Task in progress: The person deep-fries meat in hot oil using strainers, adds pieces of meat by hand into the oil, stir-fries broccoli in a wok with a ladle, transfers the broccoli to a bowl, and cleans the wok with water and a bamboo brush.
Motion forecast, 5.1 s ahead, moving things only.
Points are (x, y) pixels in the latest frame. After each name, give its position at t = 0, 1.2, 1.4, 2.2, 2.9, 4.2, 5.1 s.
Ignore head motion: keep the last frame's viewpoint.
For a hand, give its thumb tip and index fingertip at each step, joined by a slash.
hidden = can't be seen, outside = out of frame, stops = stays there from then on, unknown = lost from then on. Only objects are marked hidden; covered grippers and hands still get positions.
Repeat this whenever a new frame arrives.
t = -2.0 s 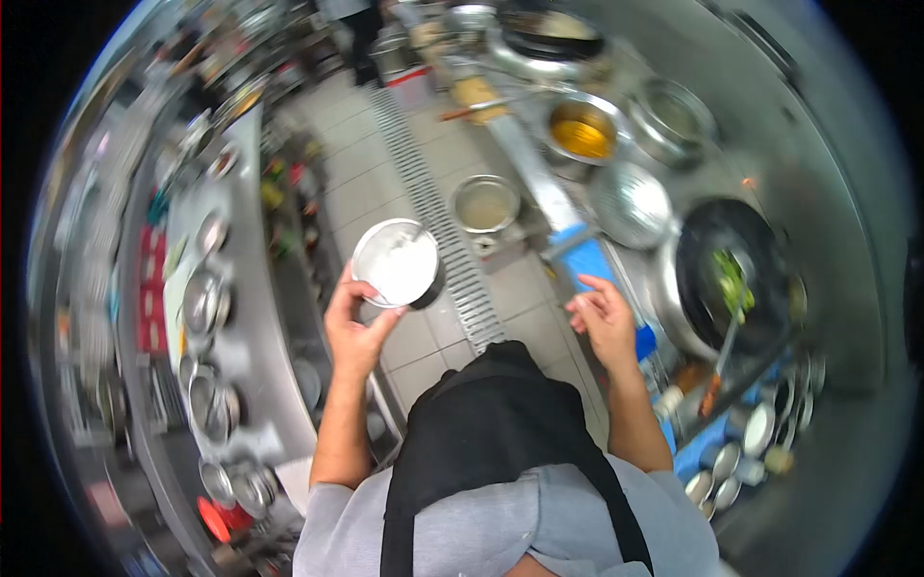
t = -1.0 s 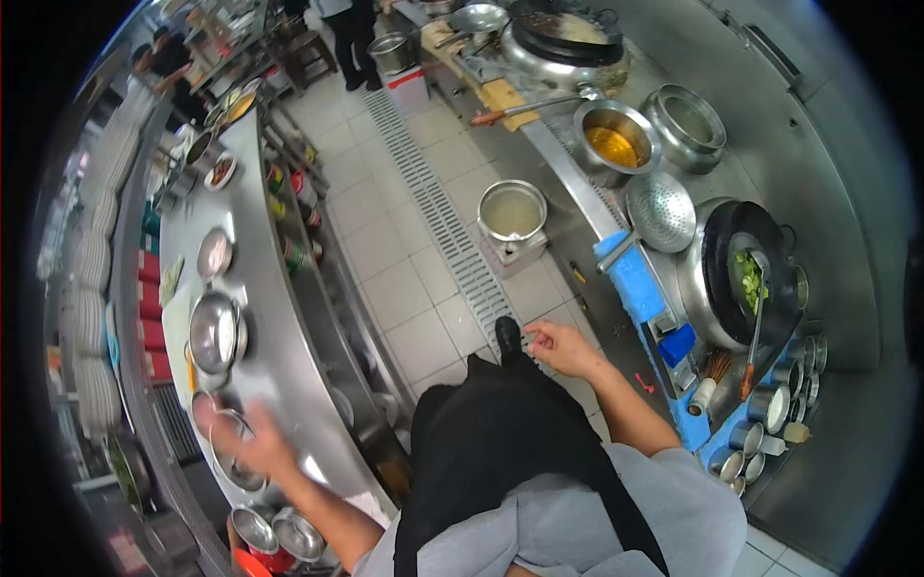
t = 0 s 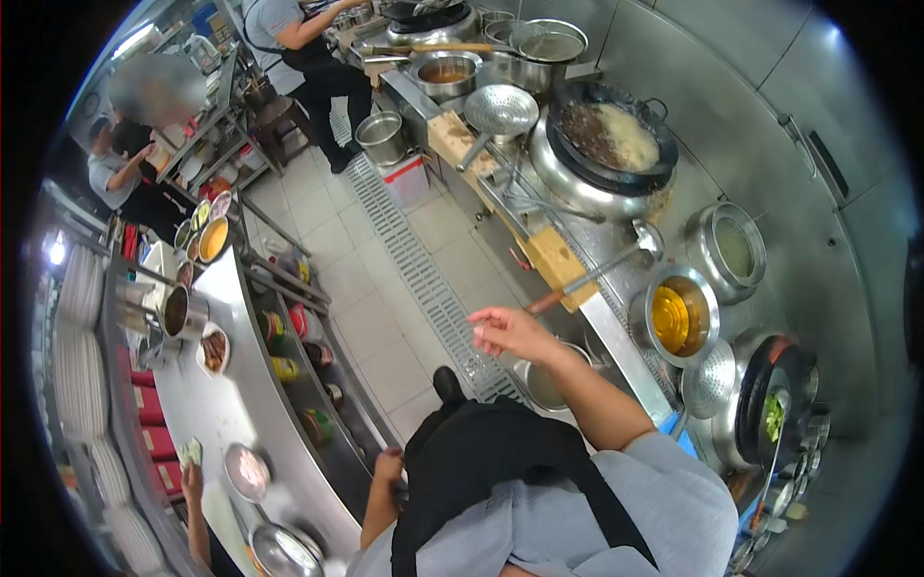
mesh skimmer with metal handle: (550, 42) (532, 8) (592, 37) (579, 65) (618, 36) (624, 60) (572, 46)
large mesh strainer with wooden handle: (484, 46) (484, 46) (484, 46) outside (571, 26) (543, 14) outside
batch of browned fried meat pieces: (624, 137) (624, 137) (624, 137) (640, 101) (652, 72) (567, 36) (547, 20)
left hand: (405, 452)/(402, 449) (354, 145)/(357, 151) (378, 70)/(388, 80) (456, 64)/(460, 63) (502, 92)/(504, 92) (474, 72)/(481, 74) (459, 60)/(470, 63)
right hand: (480, 330)/(471, 319) (528, 59)/(528, 62) (583, 111)/(593, 116) (578, 151)/(577, 155) (600, 134)/(613, 138) (615, 155)/(630, 159) (563, 146)/(567, 147)

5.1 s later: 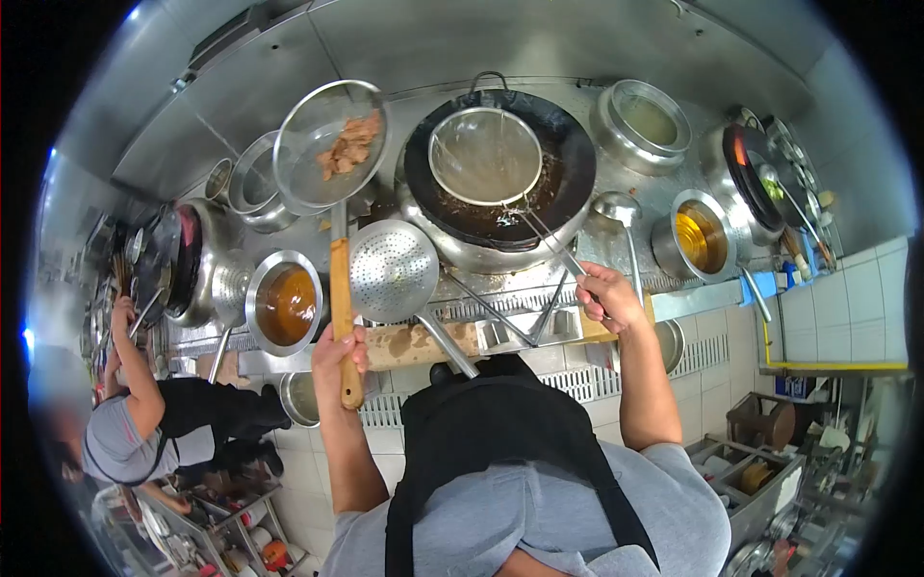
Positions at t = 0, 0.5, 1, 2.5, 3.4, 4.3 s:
mesh skimmer with metal handle: (494, 169) (603, 147) (521, 167) (399, 295) stops
large mesh strainer with wooden handle: (335, 170) (314, 187) (289, 205) (718, 454) outside (353, 272)
batch of browned fried meat pieces: (349, 146) (322, 167) (308, 173) (738, 443) outside outside
left hand: (350, 336)/(351, 314) (317, 306)/(323, 292) (303, 304)/(323, 291) (527, 542)/(557, 506) outside (360, 424)/(363, 398)
right hand: (579, 280)/(569, 267) (640, 225)/(641, 208) (567, 357)/(560, 338) (543, 537)/(548, 528) (540, 570)/(544, 562) (545, 504)/(549, 494)

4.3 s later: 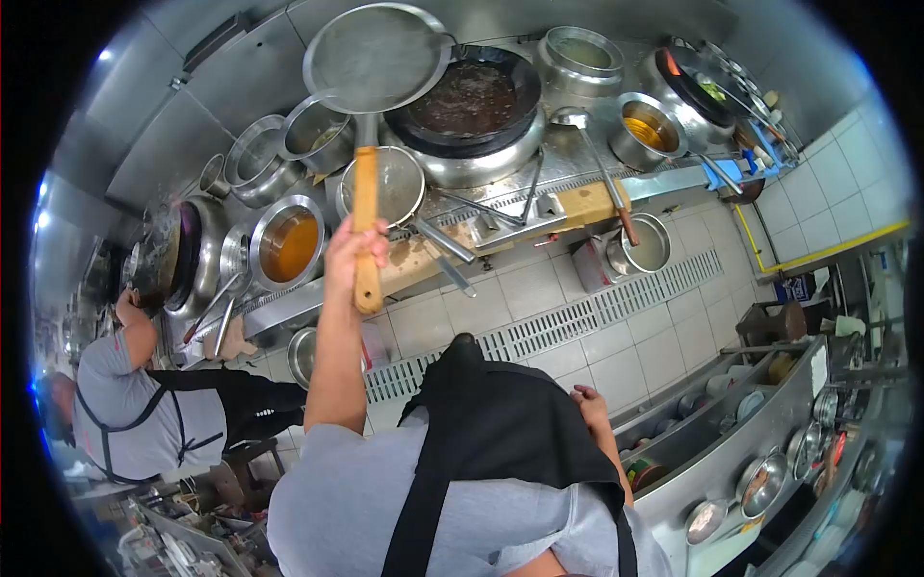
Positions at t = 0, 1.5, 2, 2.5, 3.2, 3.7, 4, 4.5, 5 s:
large mesh strainer with wooden handle: (372, 87) hidden hidden hidden hidden (303, 129) stops
steel bowl of floured meat: (705, 521) (683, 500) (683, 500) (685, 507) (685, 507) hidden hidden hidden hidden
steel mixing bowl: hidden hidden hidden (741, 538) (730, 515) (658, 300) (467, 206) (381, 165) (435, 95)
long metal tongs: (508, 205) (508, 205) (508, 205) (508, 205) (508, 205) (508, 205) (508, 205) (542, 183) (553, 111)
batch of pale coated meat pieces: hidden hidden hidden (737, 535) (725, 515) (652, 299) (465, 209) (383, 169) (433, 103)
left hand: (370, 232)/(373, 214) (699, 407)/(704, 396) (688, 488)/(687, 485) (685, 495)/(680, 493) (657, 367)/(651, 367) (615, 311)/(614, 306) (444, 254)/(446, 251) (379, 221)/(379, 225) (423, 146)/(423, 153)
right hand: (572, 392)/(574, 384) (672, 520)/(670, 517) (680, 498)/(696, 494) (691, 515)/(702, 515) (716, 533)/(711, 533) (680, 328)/(678, 335) (550, 211)/(546, 217) (571, 196)/(565, 196) (615, 148)/(605, 124)

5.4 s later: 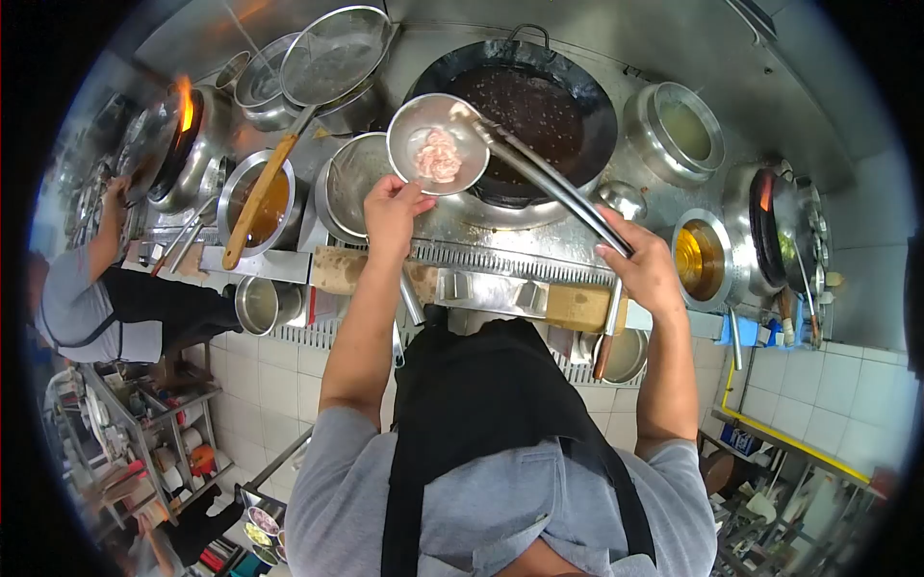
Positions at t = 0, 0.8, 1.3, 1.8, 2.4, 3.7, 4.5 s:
steel mixing bowl: (439, 144) (424, 126) (415, 137) (402, 147) (407, 144) (435, 121) (426, 115)
long metal tongs: (546, 179) (510, 182) (564, 189) (544, 185) (514, 199) (510, 183) (576, 186)
batch of pale coated meat pieces: (437, 156) (429, 137) (415, 145) (420, 148) (434, 147) (444, 130) (503, 133)
left hand: (419, 180)/(417, 185) (405, 164)/(400, 174) (399, 170)/(397, 179) (395, 178)/(391, 190) (400, 173)/(396, 181) (415, 154)/(409, 164) (394, 156)/(388, 169)
right hand: (602, 249)/(602, 211) (564, 236)/(559, 192) (605, 243)/(607, 210) (591, 256)/(602, 211) (563, 270)/(573, 230) (544, 234)/(547, 195) (604, 243)/(609, 212)

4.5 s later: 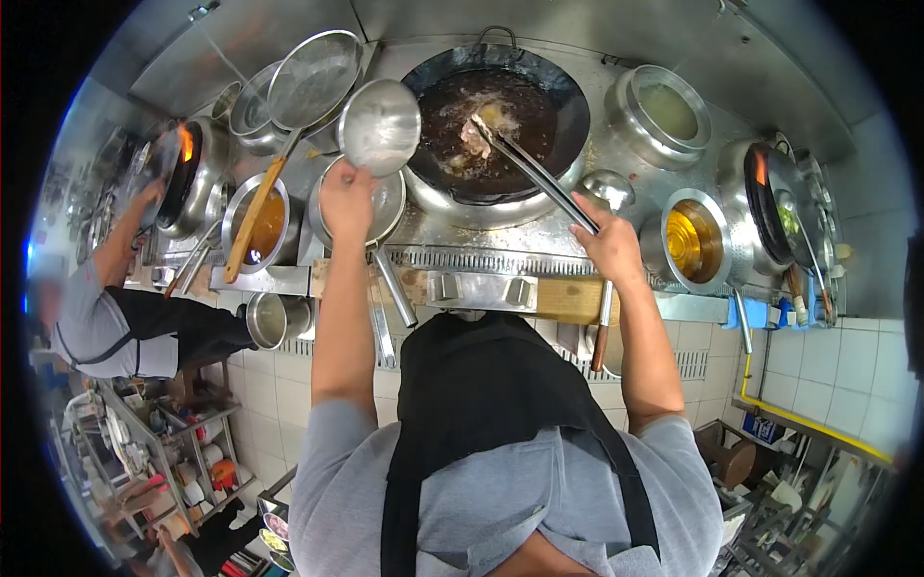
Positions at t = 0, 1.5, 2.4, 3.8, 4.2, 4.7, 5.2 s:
large mesh strainer with wooden handle: (305, 101) (305, 101) (305, 101) (305, 101) (305, 101) (304, 98) (470, 72)
steel bowl of floured meat: hidden outside outside (413, 296) (381, 277) stops
steel mixing bowl: (380, 127) (431, 240) outside hidden hidden hidden hidden
long metal tongs: (537, 175) (480, 283) hidden (477, 278) stops
left hand: (365, 168)/(361, 180) (392, 272)/(388, 274) outside/(562, 576) (369, 298)/(391, 299) (328, 302)/(332, 297) (237, 231)/(256, 216) (432, 351)/(448, 318)
right hand: (575, 228)/(578, 197) (481, 310)/(510, 285) outside (463, 311)/(462, 320) (418, 284)/(423, 293) (434, 287)/(436, 286) (437, 268)/(448, 228)

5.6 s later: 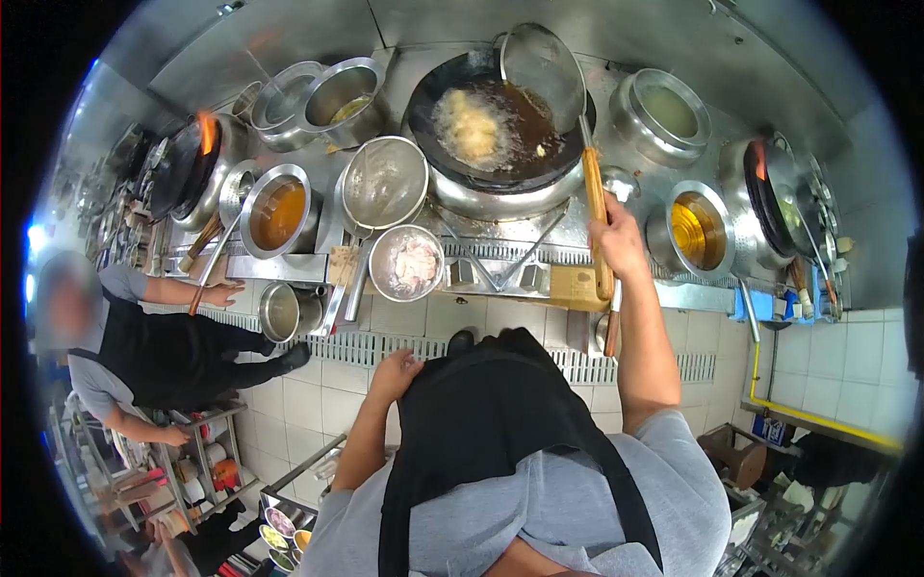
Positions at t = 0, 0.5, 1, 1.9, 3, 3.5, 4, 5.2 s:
large mesh strainer with wooden handle: (557, 98) (505, 117) (565, 80) (514, 127) stops
steel ladle with wooden grip: (618, 257) (618, 257) (618, 257) (618, 257) (618, 257) (619, 239) (690, 145) (665, 192)
batch of pale coated meat pieces: (471, 125) (464, 130) (467, 155) (485, 123) (508, 110) stops
left hand: (420, 364)/(408, 350) (402, 415)/(399, 414) (368, 381)/(369, 382) (372, 393)/(374, 395) (419, 396)/(418, 397) (436, 382)/(432, 382) (435, 448)/(429, 442) (471, 431)/(467, 432)
right hand: (590, 225)/(590, 199) (563, 242)/(555, 220) (590, 242)/(602, 198) (524, 225)/(528, 216) (593, 363)/(589, 371) (607, 317)/(614, 318) (679, 172)/(679, 172) (693, 248)/(677, 242)

